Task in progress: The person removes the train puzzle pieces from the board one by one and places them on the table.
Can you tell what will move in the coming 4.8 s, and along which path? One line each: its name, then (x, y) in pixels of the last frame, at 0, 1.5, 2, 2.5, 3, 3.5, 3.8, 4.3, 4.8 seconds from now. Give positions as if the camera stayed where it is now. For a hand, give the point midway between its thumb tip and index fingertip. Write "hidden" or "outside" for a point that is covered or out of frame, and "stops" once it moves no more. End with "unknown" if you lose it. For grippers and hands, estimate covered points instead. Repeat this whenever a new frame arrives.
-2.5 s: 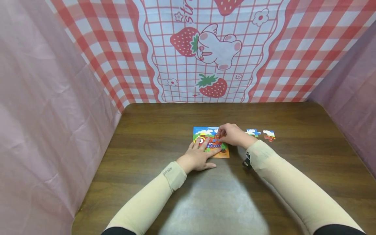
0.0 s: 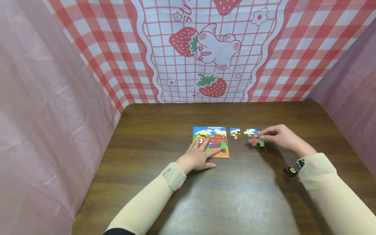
red train carriage puzzle piece: (256, 142) (271, 148) stops
right hand: (262, 137) (276, 144) (277, 146) (277, 146) (276, 144) (258, 135) (236, 133) (210, 136) (210, 139)

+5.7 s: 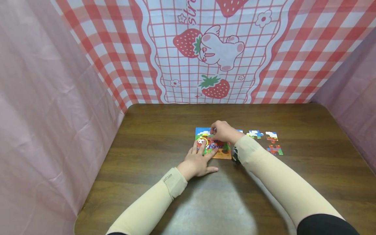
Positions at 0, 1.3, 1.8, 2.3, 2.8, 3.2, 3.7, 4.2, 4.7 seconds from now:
red puzzle piece with green tab and wheel: (213, 142) (214, 140) (221, 138) (234, 141) (246, 144) (257, 147) (260, 149) stops
right hand: (214, 137) (218, 134) (225, 132) (239, 135) (251, 138) (261, 141) (262, 143) stops

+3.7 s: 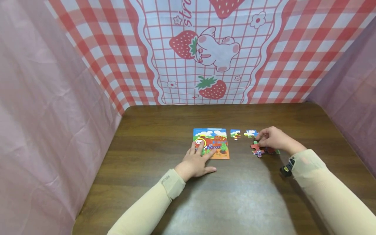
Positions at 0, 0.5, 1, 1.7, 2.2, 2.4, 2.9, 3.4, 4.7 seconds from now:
right hand: (259, 143) (259, 144) (259, 144) (258, 144) (255, 136) (248, 135) (225, 132) (206, 138) (205, 139)

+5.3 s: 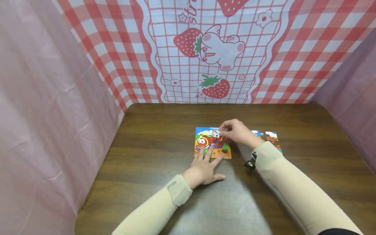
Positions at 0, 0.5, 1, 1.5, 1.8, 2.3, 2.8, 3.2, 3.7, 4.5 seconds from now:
train face puzzle piece: (216, 135) (236, 137) (240, 145) stops
right hand: (223, 133) (241, 135) (245, 142) (244, 144) (244, 145) (244, 146) (243, 146) (241, 143) (227, 148) (223, 150)

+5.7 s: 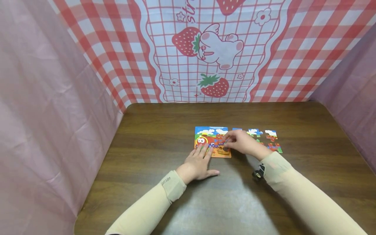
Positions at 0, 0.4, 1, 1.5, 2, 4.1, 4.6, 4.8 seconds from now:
orange corner puzzle piece with cactus: (223, 148) (231, 146) (251, 148) (268, 155) (280, 163) stops
right hand: (227, 144) (236, 143) (255, 145) (272, 151) (281, 158) (281, 156) (257, 150) (243, 149)

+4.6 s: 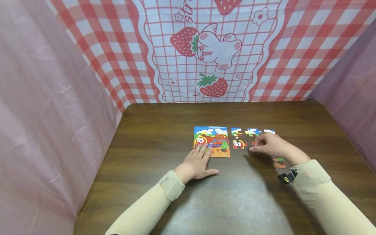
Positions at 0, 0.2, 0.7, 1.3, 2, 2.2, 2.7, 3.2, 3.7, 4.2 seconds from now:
orange edge puzzle piece with cactus and wheels: (213, 152) (213, 152) (213, 152) (211, 151) (210, 149) (210, 148) (213, 148) (231, 147) (247, 150) (257, 160)
right hand: (256, 149) (242, 148) (220, 148) (217, 150) (217, 147) (217, 146) (221, 147) (238, 147) (253, 149) (261, 158)

